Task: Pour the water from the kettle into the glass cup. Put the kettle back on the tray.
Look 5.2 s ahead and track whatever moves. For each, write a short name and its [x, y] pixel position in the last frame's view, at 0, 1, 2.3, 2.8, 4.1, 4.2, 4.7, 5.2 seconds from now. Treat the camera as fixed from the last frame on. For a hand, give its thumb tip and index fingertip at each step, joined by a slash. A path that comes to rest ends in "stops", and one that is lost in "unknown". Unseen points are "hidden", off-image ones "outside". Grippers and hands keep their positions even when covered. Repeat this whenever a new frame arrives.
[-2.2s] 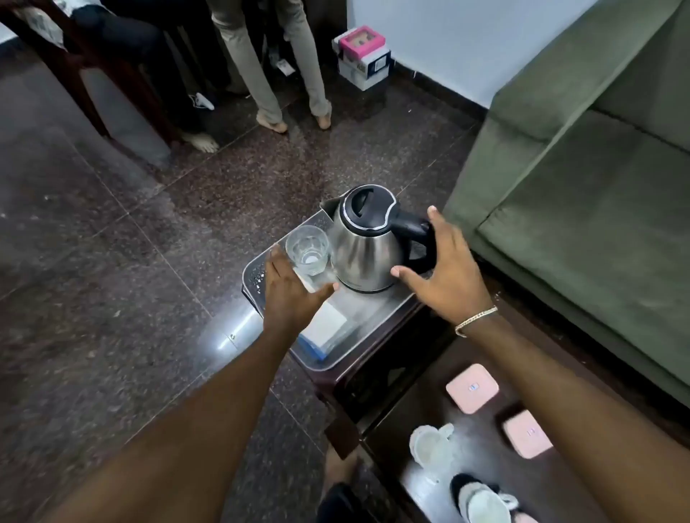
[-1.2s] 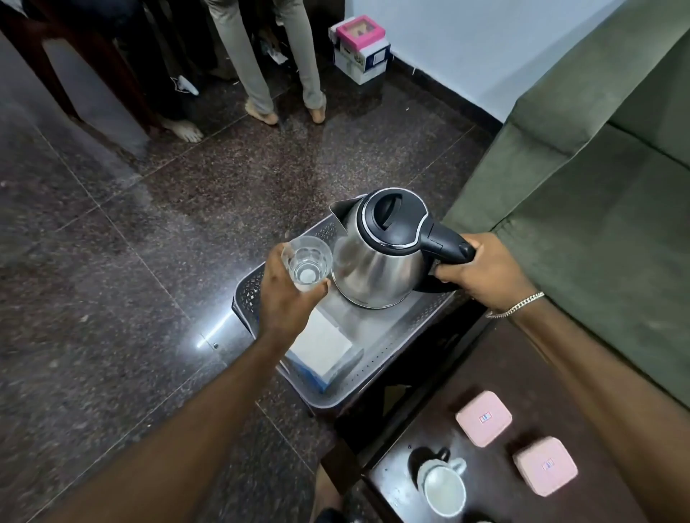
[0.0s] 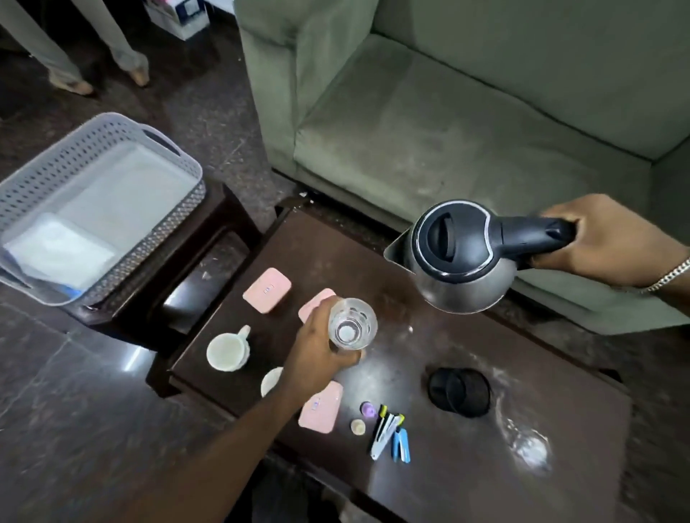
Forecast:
steel electric kettle: [460, 257] [498, 320] hidden hidden [469, 323] [467, 323] [462, 302] [395, 263]
clear drinking glass: [351, 325] [391, 350] hidden hidden [385, 350] stops
left hand: [359, 357]/[346, 306] [395, 380]/[386, 333] unknown
right hand: [521, 267]/[528, 252] [527, 320]/[543, 315] unknown

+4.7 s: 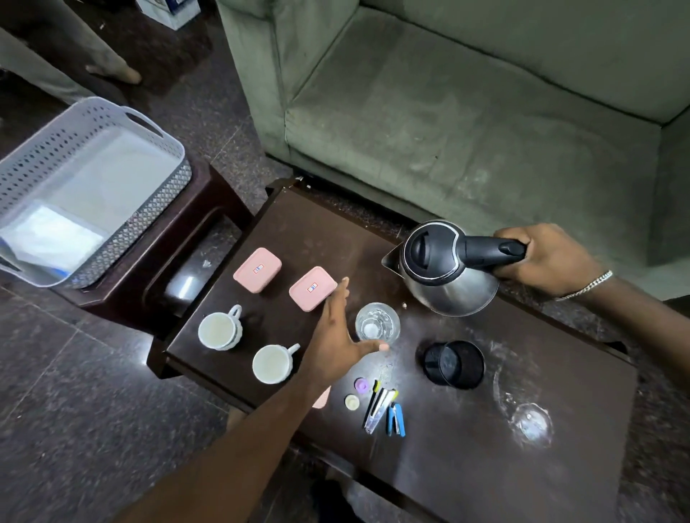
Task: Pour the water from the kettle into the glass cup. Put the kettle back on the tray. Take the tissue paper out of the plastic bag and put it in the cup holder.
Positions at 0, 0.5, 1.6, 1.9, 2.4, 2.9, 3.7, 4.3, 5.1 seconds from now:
steel electric kettle: [447, 269] [378, 230] [103, 101] [92, 122] [103, 143] [97, 146] stops
clear zip bag with blue seal: [50, 242] [50, 242] [50, 242] [50, 242] [50, 242] [50, 242] [44, 237] [18, 197] [227, 190]
white tissue paper: [52, 237] [52, 237] [52, 237] [52, 237] [52, 237] [52, 237] [42, 234] [28, 183] [246, 196]
left hand: [391, 346]/[346, 278] [350, 278]/[305, 210] [66, 133]/[11, 58] [67, 155]/[14, 84] [81, 173]/[35, 112] [58, 224]/[29, 179] [36, 223]/[32, 227] [22, 206]/[10, 199] [211, 182]/[224, 157]
right hand: [494, 271]/[507, 265] [434, 238]/[437, 225] [141, 102]/[138, 86] [117, 118]/[115, 107] [123, 133]/[125, 127] outside [49, 258]/[52, 232] [29, 199]/[19, 202] [307, 195]/[355, 176]

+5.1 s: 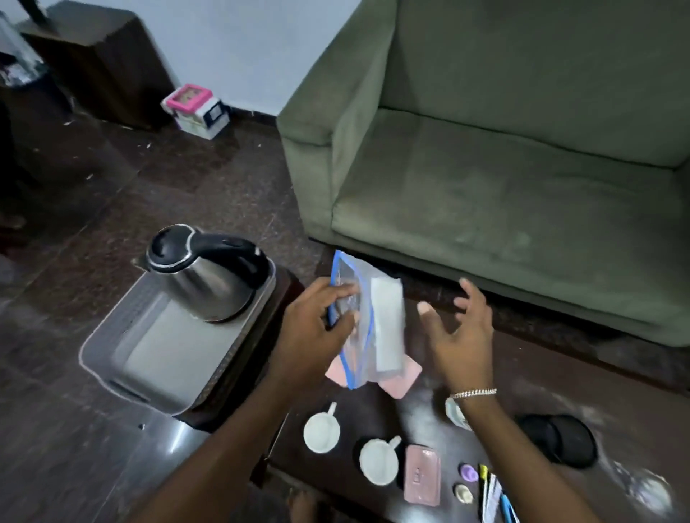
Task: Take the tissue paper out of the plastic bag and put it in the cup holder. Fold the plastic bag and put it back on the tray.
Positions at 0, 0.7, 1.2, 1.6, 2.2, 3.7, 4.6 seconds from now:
clear zip bag with blue seal: [367, 320] [526, 325] [548, 395] [493, 349] [529, 367] [539, 332] [597, 299]
white tissue paper: [387, 326] [454, 325] [501, 324] [513, 341] [666, 407] [583, 448] [583, 448]
left hand: [350, 313]/[356, 290] [523, 354]/[522, 308] [515, 395]/[561, 337] [474, 356]/[502, 293] [504, 363]/[529, 306] [542, 337]/[521, 285] [555, 328]/[539, 254]
right hand: [422, 308]/[457, 284] [537, 361]/[513, 352] [505, 342]/[453, 340] [529, 338]/[522, 326] outside [569, 391]/[574, 380] [658, 337]/outside

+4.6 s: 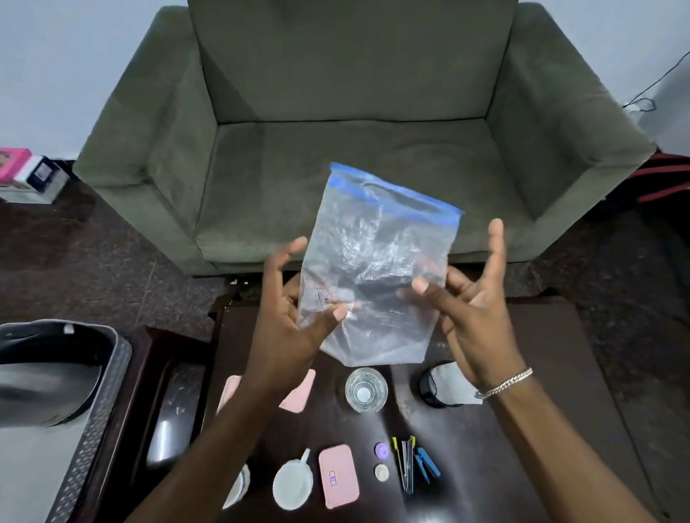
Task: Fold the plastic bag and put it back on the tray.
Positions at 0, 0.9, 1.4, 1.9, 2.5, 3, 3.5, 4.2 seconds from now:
clear zip bag with blue seal: [375, 267] [372, 292] [375, 315] [370, 326] [343, 328] [253, 336] [41, 410] [1, 489]
left hand: [345, 307]/[305, 245] [329, 303]/[331, 292] [351, 319]/[342, 309] [340, 337]/[343, 296] [310, 352]/[302, 286] [208, 363]/[208, 324] outside outside
right hand: [411, 288]/[488, 219] [409, 302]/[406, 277] [410, 282]/[408, 289] [394, 334]/[384, 300] [377, 345]/[367, 287] [312, 344]/[303, 305] [118, 398]/[102, 374] [48, 503]/[56, 498]

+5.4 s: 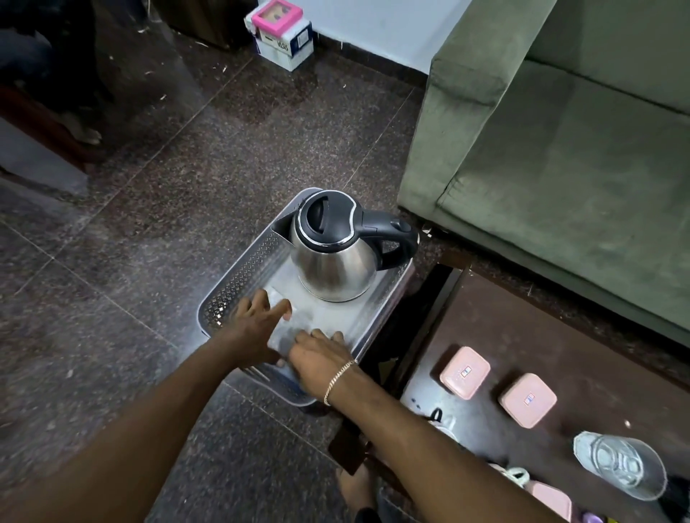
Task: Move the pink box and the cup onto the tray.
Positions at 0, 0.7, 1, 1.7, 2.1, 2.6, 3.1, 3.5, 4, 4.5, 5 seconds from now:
clear zip bag with blue seal: [291, 327] [267, 315] stops
pink lidded box: [465, 372] [472, 377] [466, 376] [367, 341] [275, 337] [281, 349] stops
pink lidded box: [528, 400] [525, 399] [520, 398] [429, 354] [310, 354] [309, 361] stops
white cup: [442, 430] [442, 430] [442, 430] [442, 430] [442, 430] [442, 430] [439, 439] [437, 445] [434, 434] [291, 315] [273, 270]
white cup: [509, 474] [509, 474] [509, 474] [509, 474] [509, 474] [509, 474] [509, 474] [497, 491] [491, 475] [383, 348] [345, 319]
left hand: [283, 365]/[286, 315] [471, 403]/[502, 355] [458, 394]/[487, 354] [355, 376]/[387, 306] [263, 365]/[292, 312] [262, 363]/[299, 327] [375, 406]/[391, 348] [450, 489]/[466, 426] [449, 468]/[459, 424] [299, 354]/[300, 295] [266, 292]/[277, 249]
right hand: [293, 363]/[291, 353] [529, 427]/[555, 389] [514, 429]/[550, 386] [422, 399]/[462, 332] [299, 383]/[329, 328] [301, 387]/[324, 336] [402, 413]/[421, 371] [494, 513]/[507, 468] outside/[496, 466] [380, 384]/[390, 330] [343, 341]/[347, 297]

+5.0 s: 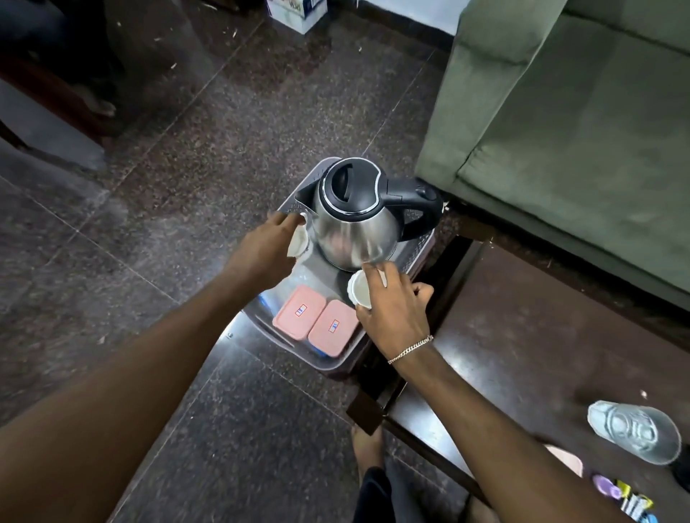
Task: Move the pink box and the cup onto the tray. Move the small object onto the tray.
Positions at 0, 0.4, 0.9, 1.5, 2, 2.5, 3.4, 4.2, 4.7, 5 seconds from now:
pink lidded box: [565, 460] [565, 460] [565, 460] [565, 460] [569, 484] [559, 478] [277, 296] [272, 286] [272, 287] hidden
small round cream object: [596, 504] [596, 504] [596, 504] [600, 507] [603, 509] [594, 500] [361, 332] [334, 336] stops
left hand: [290, 260]/[299, 219] [291, 250]/[306, 214] [298, 247]/[298, 217] [521, 416]/[508, 378] outside/[591, 458] [549, 504]/[574, 448] [265, 323]/[301, 269] [254, 309]/[299, 263] [256, 307]/[291, 258] [344, 325]/[352, 280]
right hand: [364, 308]/[369, 267] [365, 295]/[368, 269] [371, 316]/[382, 280] [552, 436]/[567, 403] [620, 518]/[630, 499] [611, 517]/[608, 507] [365, 341]/[368, 332] [335, 347]/[341, 338] [337, 353]/[351, 328] [410, 372]/[428, 343]

